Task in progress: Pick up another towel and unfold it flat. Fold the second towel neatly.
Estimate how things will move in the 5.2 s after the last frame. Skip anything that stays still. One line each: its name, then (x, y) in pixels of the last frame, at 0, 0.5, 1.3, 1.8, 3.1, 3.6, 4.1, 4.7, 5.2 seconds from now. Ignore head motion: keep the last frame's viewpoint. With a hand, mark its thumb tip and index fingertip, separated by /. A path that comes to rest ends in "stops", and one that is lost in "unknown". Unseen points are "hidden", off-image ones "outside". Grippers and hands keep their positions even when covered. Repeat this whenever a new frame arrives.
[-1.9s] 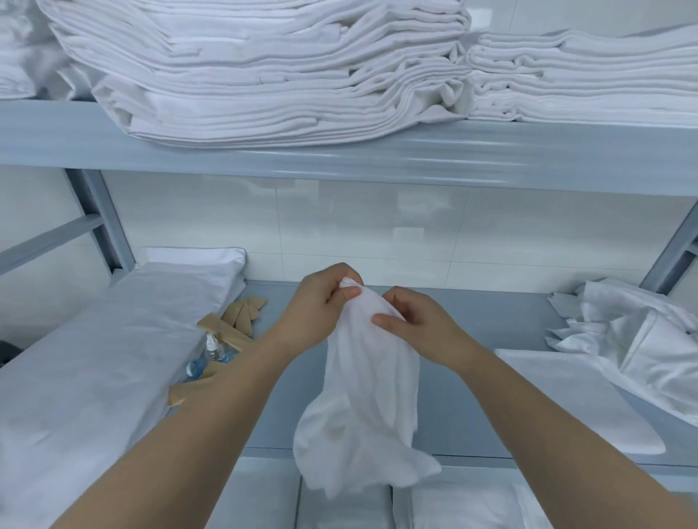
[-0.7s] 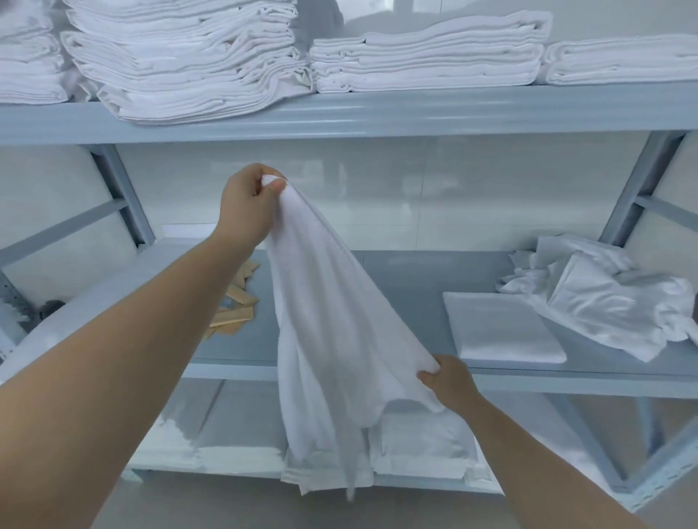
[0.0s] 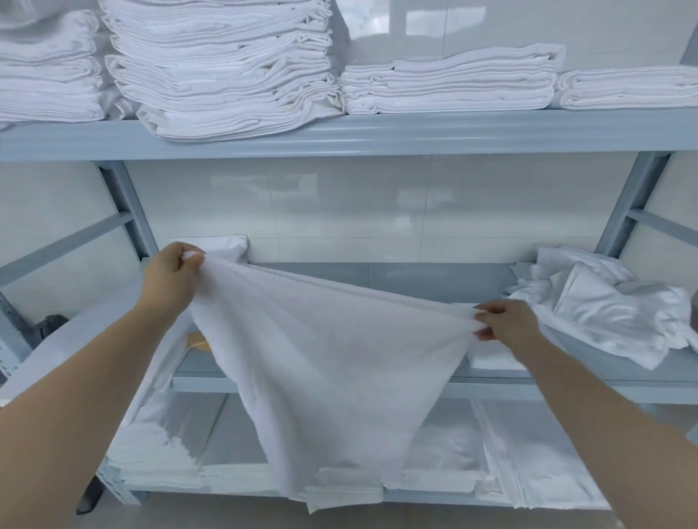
white towel with small label: (333, 365) (338, 371) (347, 367) (340, 367) (362, 348) (360, 347) (361, 340) (370, 335) (361, 329)
left hand: (196, 253)/(203, 258) (210, 296)/(214, 298) (226, 291)/(229, 294) (231, 297)/(234, 295) (333, 297)/(331, 287) (314, 312)/(306, 301) (342, 300)/(334, 289) (329, 286)/(322, 279) (352, 311)/(347, 299)
right hand: (478, 317)/(475, 312) (498, 300)/(489, 296) (479, 308)/(481, 304) (469, 304)/(477, 302) (384, 296)/(387, 287) (392, 312)/(399, 301) (363, 300)/(369, 290) (406, 288)/(415, 281) (358, 312)/(361, 300)

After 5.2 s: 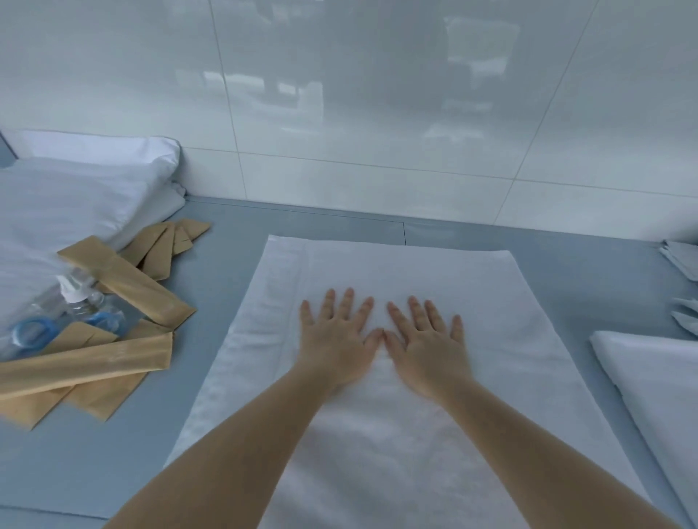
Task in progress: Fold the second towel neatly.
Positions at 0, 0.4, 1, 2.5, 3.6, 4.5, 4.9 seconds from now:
white towel with small label: (393, 365) (392, 386) (394, 358) (396, 362) (398, 364) (401, 377) (395, 404)
left hand: (376, 325)/(366, 292) (266, 347)/(255, 313) (355, 372)/(335, 324) (342, 429)/(316, 391) (367, 345)/(356, 311) (311, 522)/(300, 429) outside
right hand: (390, 328)/(395, 298) (478, 370)/(488, 339) (401, 377)/(415, 336) (515, 442)/(524, 411) (377, 348)/(381, 316) outside/(508, 467) outside

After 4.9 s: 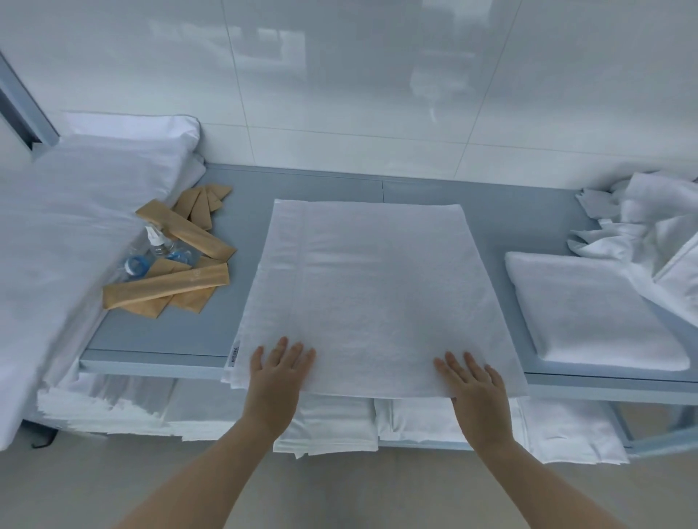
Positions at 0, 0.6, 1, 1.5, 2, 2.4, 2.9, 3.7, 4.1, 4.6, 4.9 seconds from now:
white towel with small label: (373, 294) (371, 315) (386, 293) (384, 274) (376, 285) (382, 281) (372, 281) (369, 278) (373, 275) (369, 277) (368, 272)
left hand: (271, 401)/(300, 364) (285, 361)/(273, 363) (290, 261)/(271, 264) (303, 213)/(281, 210) (305, 226)/(296, 231) (328, 225)/(313, 230) (402, 223)/(395, 229) (371, 248)/(364, 227) (290, 241)/(282, 222) (275, 234)/(259, 219) (272, 220)/(269, 205)
right hand: (465, 416)/(445, 372) (507, 381)/(503, 371) (497, 275)/(517, 283) (453, 222)/(470, 225) (422, 237)/(437, 240) (433, 234)/(449, 238) (460, 233)/(465, 234) (422, 247)/(426, 232) (386, 241)/(387, 227) (315, 231)/(308, 217) (311, 228)/(312, 225)

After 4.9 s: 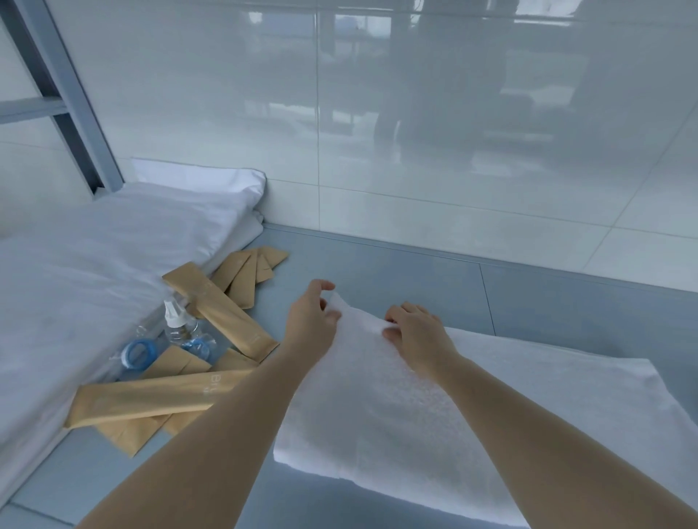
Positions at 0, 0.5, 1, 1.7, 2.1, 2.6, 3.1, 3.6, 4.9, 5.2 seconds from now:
white towel with small label: (474, 412) (483, 415) (505, 425) (492, 419) (500, 426) (531, 472) (503, 460) (486, 419) (508, 416) (510, 413)
left hand: (333, 308)/(332, 286) (358, 319)/(367, 315) (395, 404)/(389, 395) (425, 437)/(400, 378) (543, 458)/(491, 402) (534, 491)/(542, 421) (483, 378)/(447, 343) (465, 332)/(442, 291) (484, 400)/(460, 354) (483, 403)/(470, 357)
right hand: (386, 324)/(387, 318) (376, 339)/(372, 335) (421, 387)/(415, 355) (623, 476)/(634, 426) (614, 508)/(651, 474) (572, 435)/(551, 398) (525, 441)/(536, 394) (476, 333)/(468, 304) (488, 362)/(485, 332) (546, 393)/(550, 361)

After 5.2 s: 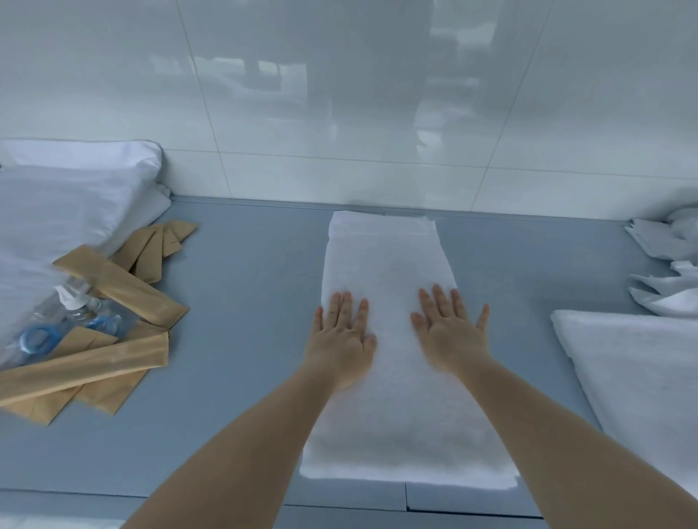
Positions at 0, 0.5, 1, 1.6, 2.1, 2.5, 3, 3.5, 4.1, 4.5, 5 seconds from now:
white towel with small label: (393, 333) (393, 328) (396, 333) (389, 341) (386, 359) (389, 393) (418, 450) (373, 383) (371, 370) stops
left hand: (368, 328)/(360, 294) (370, 373)/(363, 336) (378, 464)/(345, 382) (292, 462)/(336, 404) (298, 508)/(324, 445) outside/(326, 498) (259, 485)/(252, 507) (298, 301)/(288, 316) (297, 302)/(292, 315) (298, 375)/(298, 371) (294, 386)/(289, 398)
right hand: (419, 312)/(426, 287) (385, 377)/(390, 342) (432, 446)/(447, 389) (516, 480)/(488, 417) outside/(445, 447) outside/(459, 497) (588, 485)/(598, 484) (435, 309)/(439, 319) (432, 314)/(438, 332) (441, 366)/(446, 372) (442, 392)/(447, 397)

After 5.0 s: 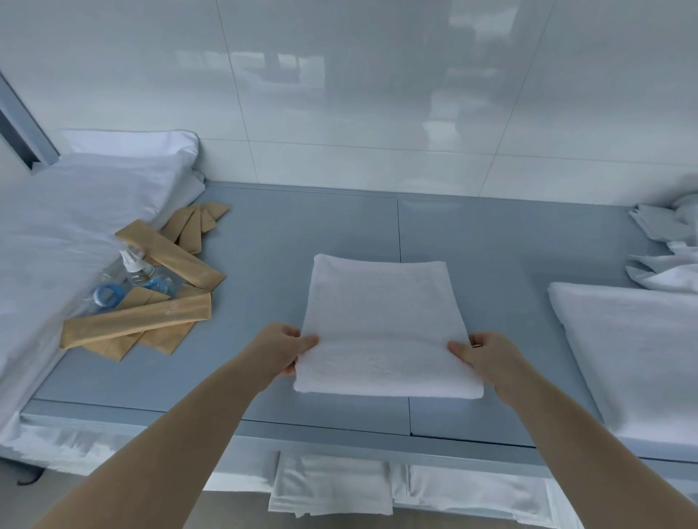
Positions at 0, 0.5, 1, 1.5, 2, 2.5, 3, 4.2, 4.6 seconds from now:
white towel with small label: (385, 327) (384, 324) (383, 327) (381, 333) (376, 335) (381, 351) (402, 377) (476, 359) (481, 367)
left hand: (318, 338)/(314, 349) (360, 331)/(360, 303) (366, 305)/(353, 302) (365, 292)/(356, 261) (356, 287)/(341, 260) (359, 306)/(345, 277) (382, 344)/(360, 297) (435, 331)/(412, 306) (441, 369)/(421, 337)
right hand: (445, 348)/(450, 354) (365, 340)/(365, 307) (411, 315)/(425, 298) (397, 288)/(406, 264) (381, 292)/(391, 266) (413, 318)/(424, 290) (442, 351)/(472, 322) (516, 336)/(522, 307) (532, 363)/(538, 335)

